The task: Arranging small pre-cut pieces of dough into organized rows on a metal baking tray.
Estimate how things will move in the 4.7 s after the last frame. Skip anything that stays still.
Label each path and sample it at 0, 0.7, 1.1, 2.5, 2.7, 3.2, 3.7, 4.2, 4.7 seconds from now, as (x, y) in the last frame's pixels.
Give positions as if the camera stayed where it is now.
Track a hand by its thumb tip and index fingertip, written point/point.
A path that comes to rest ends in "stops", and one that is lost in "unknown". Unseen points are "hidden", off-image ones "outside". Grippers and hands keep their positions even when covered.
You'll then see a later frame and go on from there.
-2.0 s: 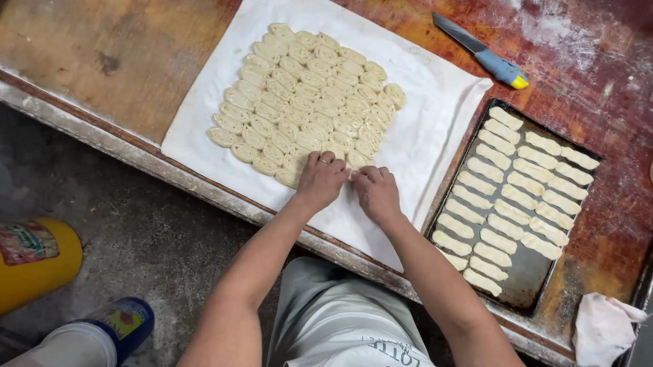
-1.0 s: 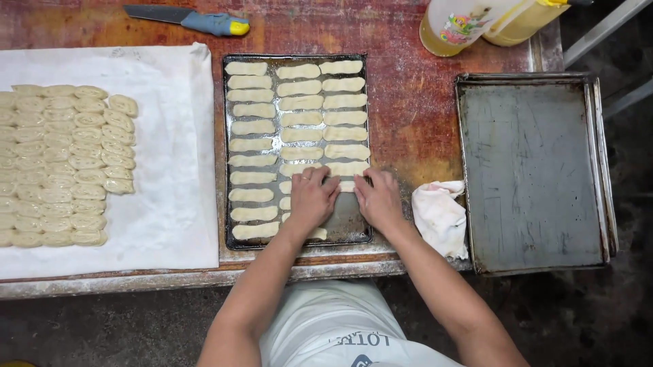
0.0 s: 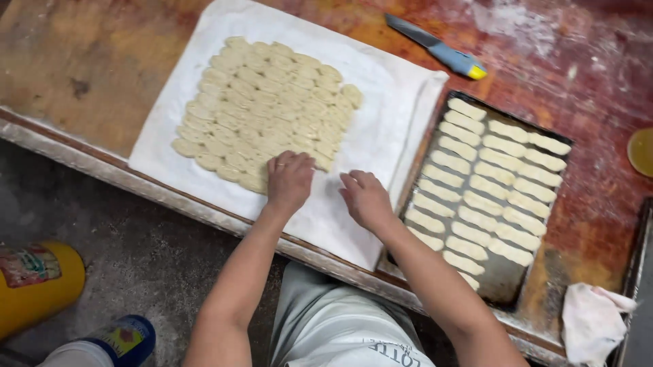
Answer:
small oval dough piece: (320, 162) (398, 217) (518, 268) (502, 266) stops
small oval dough piece: hidden (325, 152) (325, 152) (325, 152) (326, 154) (414, 221) (497, 284) (499, 280) (503, 282)
left hand: (313, 171)/(315, 163) (389, 220)/(392, 209) (500, 267)/(499, 261) (319, 163)/(321, 154) (322, 165)/(321, 165) (408, 225)/(412, 214) (494, 284)/(491, 281) (495, 283)/(495, 277) (519, 318)/(503, 277)
right hand: (343, 191)/(343, 177) (395, 224)/(399, 216) (515, 268)/(512, 262) (333, 169)/(328, 157) (334, 168)/(334, 166) (412, 226)/(415, 219) (504, 287)/(502, 282) (514, 290)/(510, 284) (509, 320)/(518, 284)

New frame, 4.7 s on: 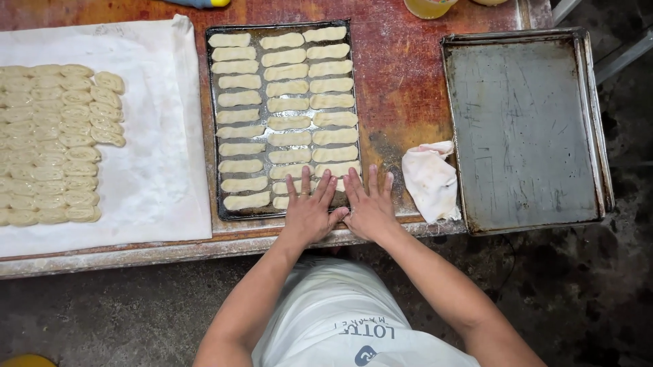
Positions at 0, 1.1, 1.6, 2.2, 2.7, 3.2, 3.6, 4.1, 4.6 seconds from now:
dark metal baking tray with dough strips: (285, 119) (285, 119) (285, 119) (285, 119) (285, 119) (283, 117) (283, 116) (297, 105) (277, 60)
small oval dough piece: (107, 138) (114, 161) (232, 169) (337, 197) (339, 197) (348, 174) stops
left hand: (350, 210)/(335, 180) (123, 165)/(128, 170) (231, 181)/(228, 162) (330, 203)/(327, 199) (349, 225)/(334, 196) (235, 199)/(213, 181) (201, 173)/(212, 185) (211, 167)/(220, 163) (186, 129)/(198, 115)
right hand: (348, 217)/(347, 180) (152, 164)/(149, 160) (236, 176)/(237, 167) (344, 203)/(343, 199) (344, 233)/(343, 195) (337, 214)/(356, 187) (364, 178)/(368, 183) (385, 173)/(378, 159) (370, 141)/(350, 139)

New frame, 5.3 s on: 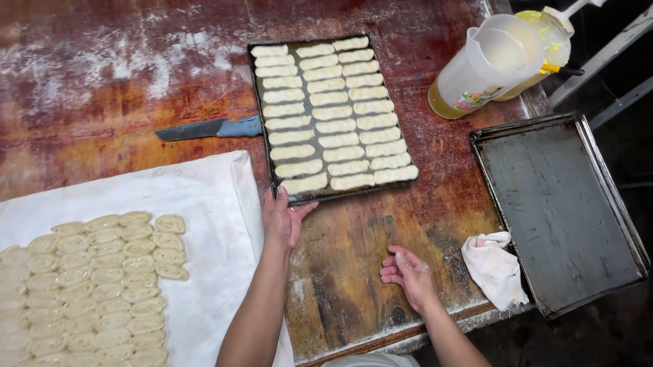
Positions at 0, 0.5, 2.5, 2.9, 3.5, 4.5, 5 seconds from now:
dark metal baking tray with dough strips: (329, 116) (329, 137) hidden outside stops
scratched grey metal baking tray: (556, 212) (556, 212) (556, 212) (556, 212) (556, 212) (502, 210) (344, 241)
left hand: (277, 190)/(267, 191) (287, 227)/(276, 227) unknown
right hand: (398, 257)/(388, 249) (389, 265)/(380, 258) (446, 9)/(453, 18) (413, 59)/(418, 57) (511, 231)/(512, 240) (587, 233)/(585, 232) (417, 269)/(426, 255)

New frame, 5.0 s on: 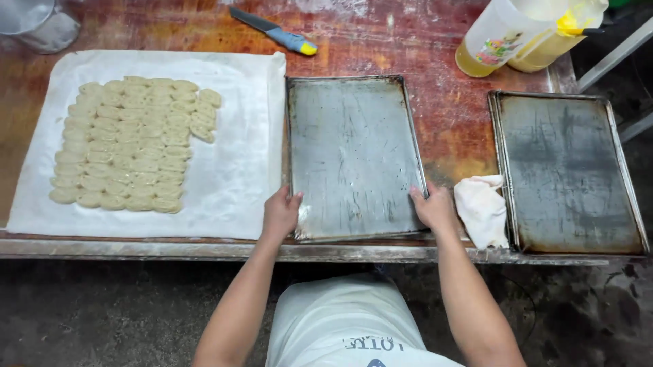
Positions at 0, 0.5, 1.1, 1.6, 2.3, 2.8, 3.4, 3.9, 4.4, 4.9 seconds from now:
small oval dough piece: (202, 134) (202, 134) (203, 136) (214, 158) (310, 222) (311, 228) stops
small oval dough piece: hidden hidden hidden hidden hidden hidden hidden (234, 154) (312, 200) (317, 210)
left hand: (300, 194)/(295, 194) (269, 190)/(264, 182) (198, 139)/(203, 132) (208, 157)/(210, 156) (303, 221)/(302, 214) (316, 245)/(308, 218) (217, 150)/(213, 139) (212, 148)/(213, 147) (299, 199)/(302, 188) (307, 209)/(306, 204)
right hand: (413, 191)/(425, 187) (379, 178)/(380, 168) (215, 148)/(214, 140) (221, 157)/(219, 156) (317, 222)/(317, 218) (313, 251)/(314, 218) (253, 159)/(250, 145) (215, 119)/(207, 112) (308, 195)/(308, 188) (322, 211)/(322, 203)

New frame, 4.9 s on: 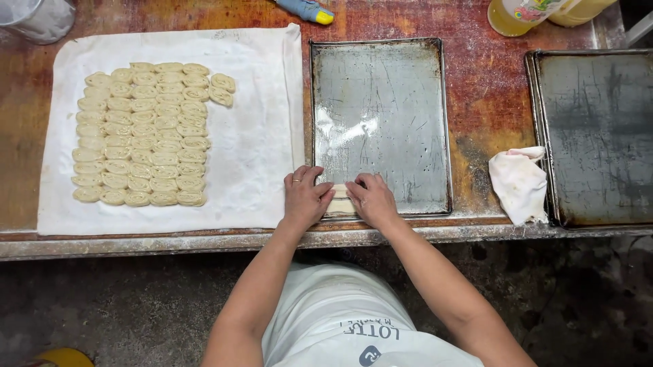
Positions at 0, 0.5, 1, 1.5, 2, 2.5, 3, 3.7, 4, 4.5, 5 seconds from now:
small oval dough piece: (222, 83) (222, 83) (222, 83) (232, 87) (343, 169) (339, 176) stops
small oval dough piece: (220, 97) (220, 97) (220, 97) (230, 114) (342, 144) (342, 146) (342, 146) (342, 146) (338, 147) (338, 159) (338, 157)
left hand: (333, 192)/(331, 187) (346, 218)/(333, 191) (226, 114)/(223, 103) (224, 115)/(227, 112) (331, 144)/(331, 131) (339, 184)/(336, 171) (338, 179)/(336, 174) (348, 194)/(336, 169) (335, 158)/(333, 139) (334, 161)/(331, 156) (350, 176)/(336, 151)
right hand: (349, 193)/(347, 185) (339, 222)/(342, 191) (246, 113)/(241, 101) (239, 87)/(237, 87) (348, 165)/(349, 157) (342, 183)/(341, 170) (344, 178)/(345, 176) (347, 202)/(343, 170) (345, 158)/(345, 142) (340, 160)/(342, 157) (341, 182)/(341, 152)

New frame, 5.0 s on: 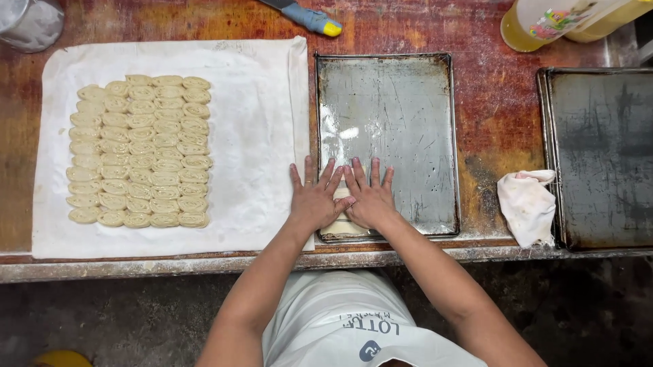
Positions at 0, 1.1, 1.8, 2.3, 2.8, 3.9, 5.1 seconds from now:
small oval dough piece: (193, 219) (198, 223) (341, 162) stops
small oval dough piece: (193, 205) (193, 205) (193, 205) (193, 205) (193, 205) (216, 223) (339, 135)
left hand: (357, 200)/(341, 171) (193, 233)/(190, 235) (337, 162)/(337, 156) (341, 159)/(337, 155) (354, 179)/(339, 154) (219, 230)/(218, 227) (338, 140)/(336, 127)
right hand: (347, 203)/(346, 171) (209, 231)/(208, 227) (343, 158)/(341, 154) (347, 162)/(346, 158) (344, 185)/(344, 153) (225, 228)/(225, 225) (346, 143)/(345, 132)

